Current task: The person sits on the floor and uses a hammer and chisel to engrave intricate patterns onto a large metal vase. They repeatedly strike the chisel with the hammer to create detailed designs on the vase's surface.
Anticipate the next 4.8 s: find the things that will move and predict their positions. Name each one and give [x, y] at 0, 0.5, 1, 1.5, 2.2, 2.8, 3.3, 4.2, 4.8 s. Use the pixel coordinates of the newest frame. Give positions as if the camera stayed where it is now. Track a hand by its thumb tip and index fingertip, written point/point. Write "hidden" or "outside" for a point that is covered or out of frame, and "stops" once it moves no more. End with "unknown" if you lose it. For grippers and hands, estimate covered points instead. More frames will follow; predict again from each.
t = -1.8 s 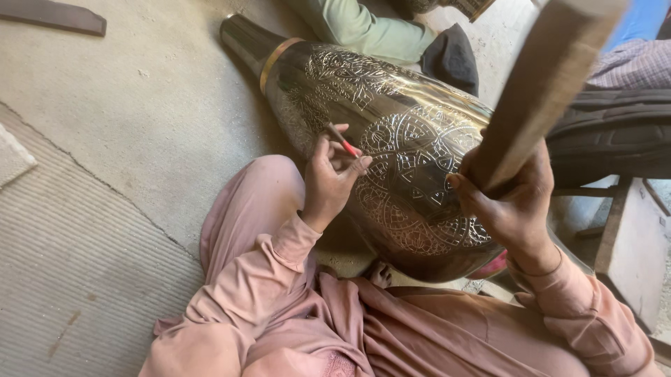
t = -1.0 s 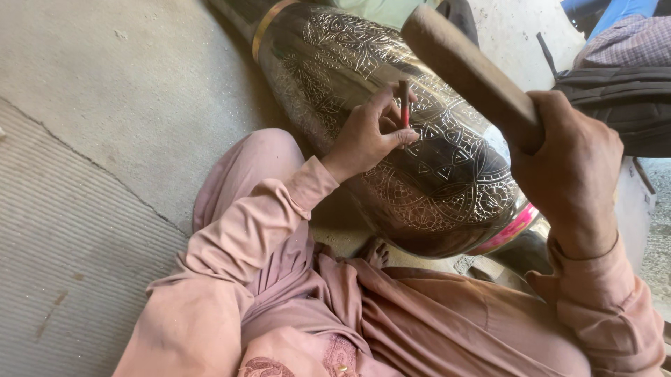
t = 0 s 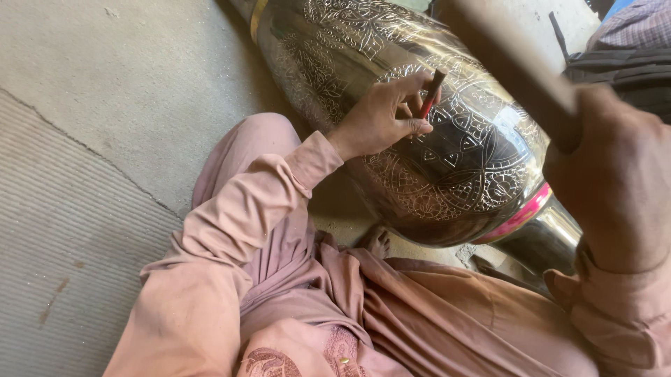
small metal chisel with red grip: [429, 102] [391, 78] [409, 102] [420, 104] [427, 111] [433, 122] [435, 131] [455, 142] [376, 92]
wooden stick mallet: [524, 82] [526, 70] [497, 85] [518, 117] [530, 109] [523, 130] [527, 128] [532, 165] [542, 187]
left hand: [435, 128]/[443, 97] [404, 93]/[400, 77] [422, 122]/[416, 91] [429, 122]/[435, 93] [433, 132]/[443, 101] [431, 143]/[452, 105] [428, 146]/[456, 124] [447, 153]/[477, 138] [382, 105]/[389, 77]
right hand: [572, 122]/[568, 114] [500, 144]/[526, 127] [485, 152]/[511, 113] [552, 133]/[542, 102] [564, 125]/[557, 101] [552, 147]/[550, 125] [539, 153]/[549, 138] [523, 183]/[546, 175] [527, 195]/[551, 198]

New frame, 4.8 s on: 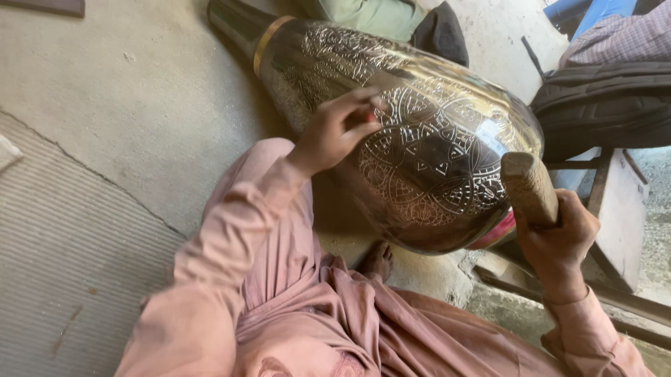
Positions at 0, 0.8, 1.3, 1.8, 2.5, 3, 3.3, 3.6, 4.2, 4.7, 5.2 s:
small metal chisel with red grip: [370, 115] [180, 214] [178, 225] hidden hidden hidden [375, 126] [442, 156] [450, 190] stops
wooden stick mallet: [532, 194] [487, 150] [433, 130] [523, 162] [585, 239] [585, 242] [527, 207] [513, 215] [509, 231] [495, 242] [507, 232]
left hand: [376, 126]/[381, 101] [182, 209]/[176, 207] [185, 217]/[176, 212] [185, 223]/[173, 219] [183, 197]/[171, 195] [211, 109]/[215, 106] [379, 149]/[383, 130] [437, 170]/[462, 156] [438, 193]/[463, 202] [440, 195]/[455, 206] [436, 190]/[457, 197]
right hand: [518, 202]/[540, 203] [460, 200]/[467, 186] [421, 191]/[420, 154] [460, 215]/[476, 185] [492, 277]/[505, 255] [500, 274]/[518, 259] [477, 240]/[497, 225] [474, 237]/[498, 235] [507, 239]/[527, 241] [509, 235]/[526, 239] [508, 232]/[525, 241]

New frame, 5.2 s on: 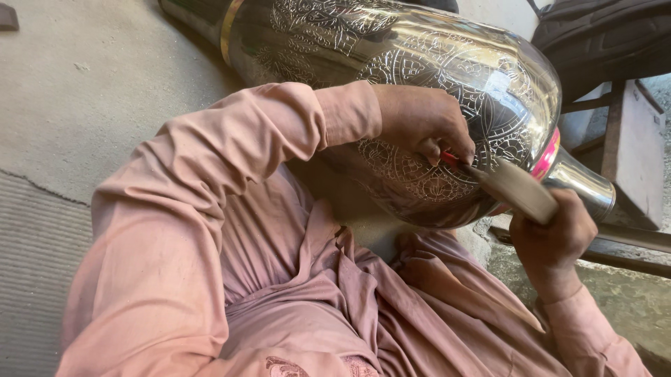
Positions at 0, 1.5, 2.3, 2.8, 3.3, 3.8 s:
small metal chisel with red grip: [454, 161] [442, 140] [336, 108] [343, 129] [356, 126] [338, 116]
wooden stick mallet: [522, 194] [512, 157] [560, 145] [558, 133] stops
left hand: [440, 162]/[465, 166] [434, 149]/[461, 145] [353, 119]/[342, 95] [358, 138]/[345, 117] [373, 137]/[361, 114] [352, 118]/[342, 105]
right hand: [523, 194]/[542, 201] [519, 189]/[537, 182] [498, 195]/[512, 190] [493, 185]/[510, 183] [490, 185]/[509, 174] [488, 182]/[505, 173]

